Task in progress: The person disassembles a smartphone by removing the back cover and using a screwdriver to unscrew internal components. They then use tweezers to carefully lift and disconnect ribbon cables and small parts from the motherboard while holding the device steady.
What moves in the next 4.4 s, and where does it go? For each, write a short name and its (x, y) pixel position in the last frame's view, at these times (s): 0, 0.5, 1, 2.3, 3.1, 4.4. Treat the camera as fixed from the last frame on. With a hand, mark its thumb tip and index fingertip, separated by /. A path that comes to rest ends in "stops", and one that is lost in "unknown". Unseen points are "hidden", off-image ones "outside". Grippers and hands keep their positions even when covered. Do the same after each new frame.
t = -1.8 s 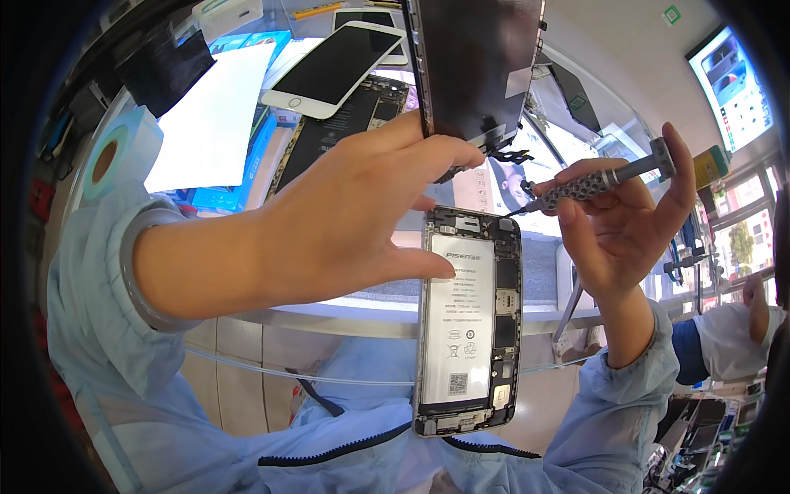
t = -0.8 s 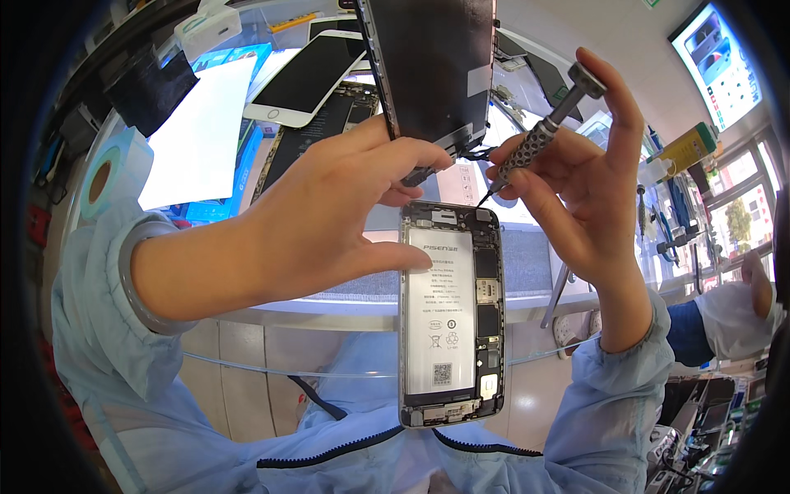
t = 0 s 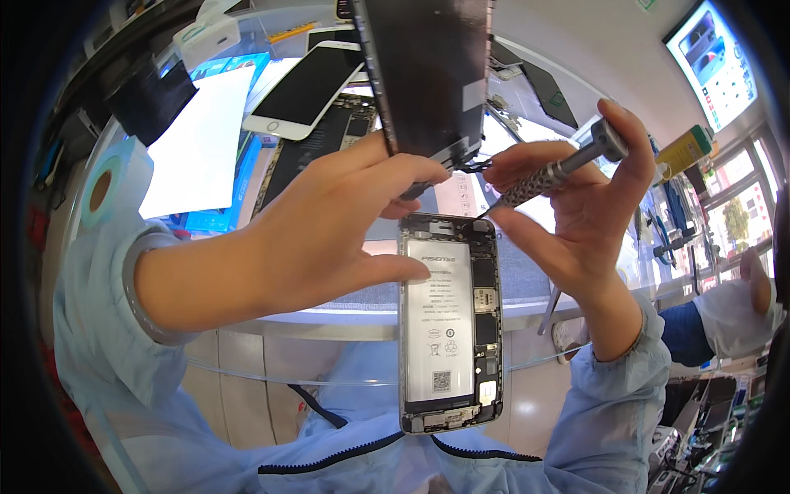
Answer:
phone screen assembly with ribbon cables: (426, 77) (419, 81) (423, 83) (431, 97) (435, 97) (428, 98)
silver precision screwdriver: (551, 175) (545, 150) (552, 157) (569, 165) stops
right hand: (509, 196)/(597, 83) (506, 189)/(592, 72) (508, 195)/(603, 76) (543, 182)/(624, 83) (541, 186)/(620, 86) (544, 194)/(620, 85)

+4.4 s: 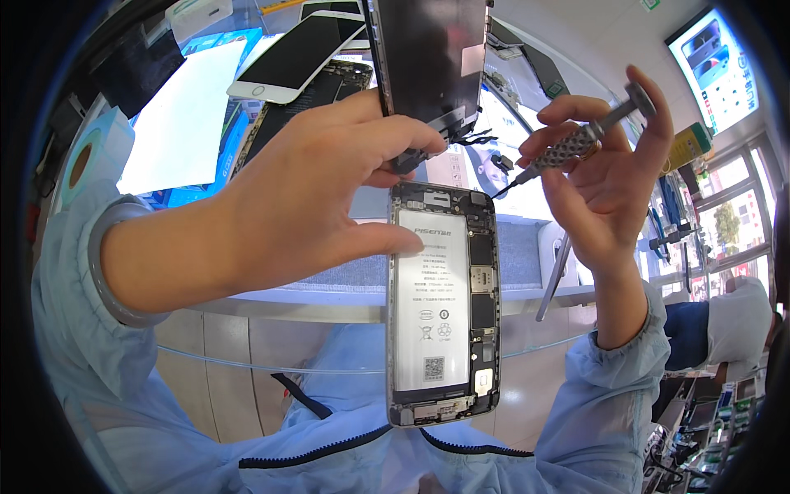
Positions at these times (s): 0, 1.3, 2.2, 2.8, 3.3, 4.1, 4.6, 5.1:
phone screen assembly with ribbon cables: (430, 64) (442, 58) (450, 54) (453, 44) (454, 38) (452, 49) (452, 57) (449, 46)
silver precision screwdriver: (573, 147) (531, 227) (542, 215) (515, 199) (502, 200) (519, 195) (534, 216) (501, 232)
left hand: (397, 244)/(436, 150) (402, 239)/(444, 151) (410, 238)/(448, 151) (410, 236)/(444, 150) (413, 232)/(446, 149) (414, 231)/(450, 150) (410, 229)/(450, 149) (405, 236)/(443, 149)
right hand: (549, 171)/(633, 65) (503, 221)/(499, 203) (512, 208)/(508, 188) (499, 206)/(500, 192) (501, 204)/(504, 183) (499, 199)/(505, 185) (502, 228)/(508, 211) (494, 235)/(493, 214)

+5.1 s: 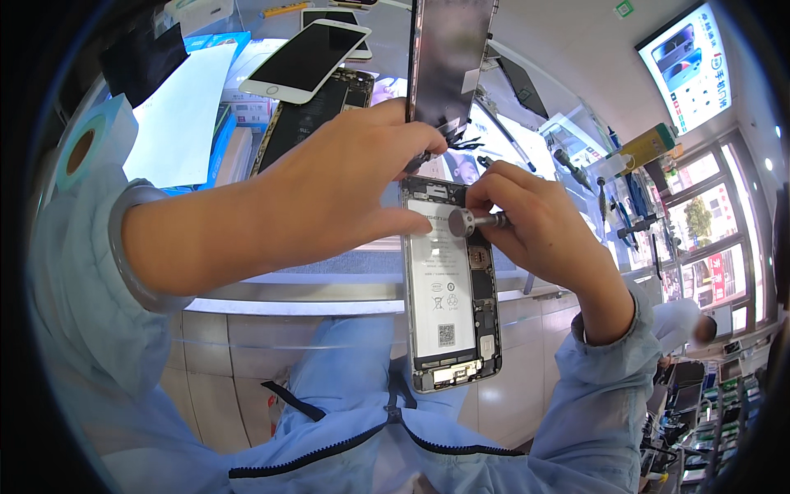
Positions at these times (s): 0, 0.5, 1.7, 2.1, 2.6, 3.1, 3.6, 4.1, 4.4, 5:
phone screen assembly with ribbon cables: (449, 62) (444, 67) (436, 88) (441, 86) (445, 71) stops
silver precision screwdriver: (488, 221) (507, 121) (516, 189) (518, 201) (504, 228) (492, 205) (479, 194) (491, 175) (490, 178) (493, 191)
right hand: (481, 225)/(480, 206) (503, 134)/(509, 131) (485, 201)/(484, 184) (493, 211)/(484, 190) (489, 216)/(488, 194) (483, 212)/(482, 189) (483, 198)/(483, 180) (483, 194)/(488, 178) (482, 197)/(488, 178) (483, 201)/(490, 187)

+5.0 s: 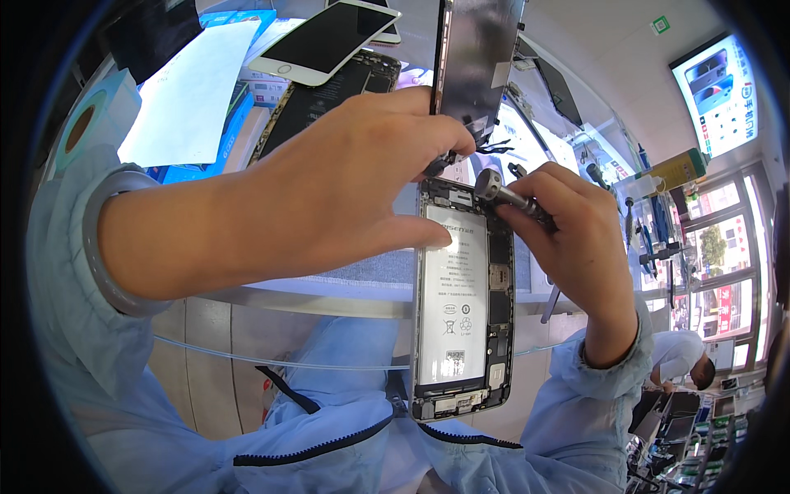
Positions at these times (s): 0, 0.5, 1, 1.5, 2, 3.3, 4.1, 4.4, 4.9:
phone screen assembly with ribbon cables: (476, 65) (474, 63) (469, 62) (472, 62) (474, 62) (456, 70) (454, 67) stops
silver precision screwdriver: (522, 204) (512, 205) (532, 189) (567, 122) (531, 200) (593, 166) (592, 167) (588, 166) (568, 149)
right hand: (510, 213)/(519, 200) (508, 215)/(514, 200) (520, 198)/(523, 185) (554, 128)/(556, 125) (508, 219)/(510, 196) (624, 136)/(579, 135) (627, 147)/(571, 138) (608, 143)/(569, 140) (602, 107)/(559, 125)

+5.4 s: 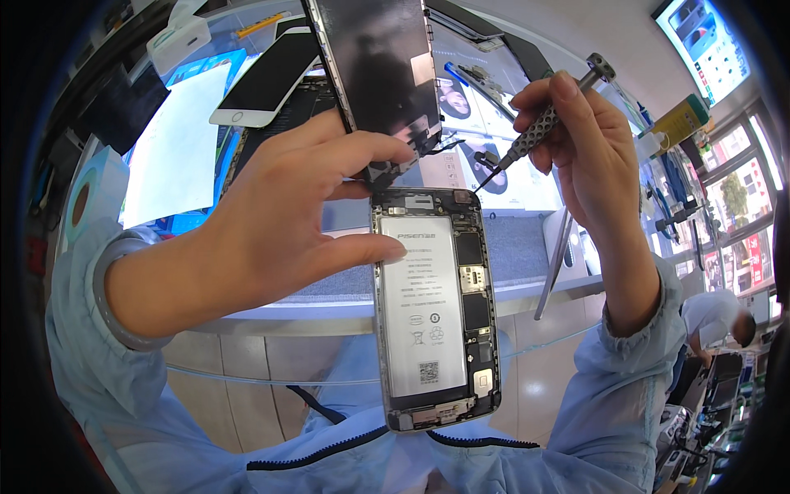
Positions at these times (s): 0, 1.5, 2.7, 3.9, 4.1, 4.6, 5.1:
phone screen assembly with ribbon cables: (379, 72) (384, 64) (391, 60) (389, 56) (389, 56) (386, 68) (382, 74)
silver precision screwdriver: (537, 130) (533, 271) (524, 203) (514, 214) (506, 211) (515, 207) (551, 173)
small camera module with flex cable: (462, 198) (458, 197) (453, 200) (456, 200) (451, 199) (476, 184) (499, 171)
right hand: (568, 78)/(517, 105) (509, 261)/(509, 249) (480, 205)/(479, 187) (482, 205)/(470, 193) (486, 213)/(473, 199) (497, 208)/(488, 198) (508, 174)/(511, 160)

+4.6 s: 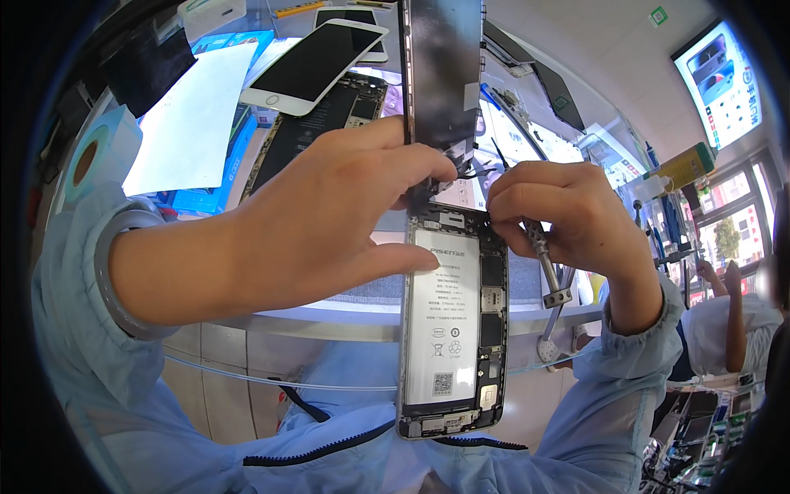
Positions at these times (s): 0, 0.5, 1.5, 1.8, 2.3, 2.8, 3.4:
phone screen assembly with ribbon cables: (442, 80) (435, 86) (433, 95) (427, 87) (427, 89) (433, 92) (435, 93)
silver precision screwdriver: (536, 235) (571, 207) (609, 187) (598, 209) (568, 193) (560, 195) (556, 234)
small camera module with flex cable: (504, 208) (525, 198) (526, 231) stops
small camera module with flex cable: (513, 185) (513, 185) (513, 185) (513, 185) (513, 185) (511, 184) (495, 219)
right hand: (517, 233)/(514, 223) (531, 201)/(537, 189) (570, 179)/(556, 172) (558, 195)/(548, 190) (526, 198)/(533, 180) (523, 194)/(528, 181) (512, 228)/(514, 214)

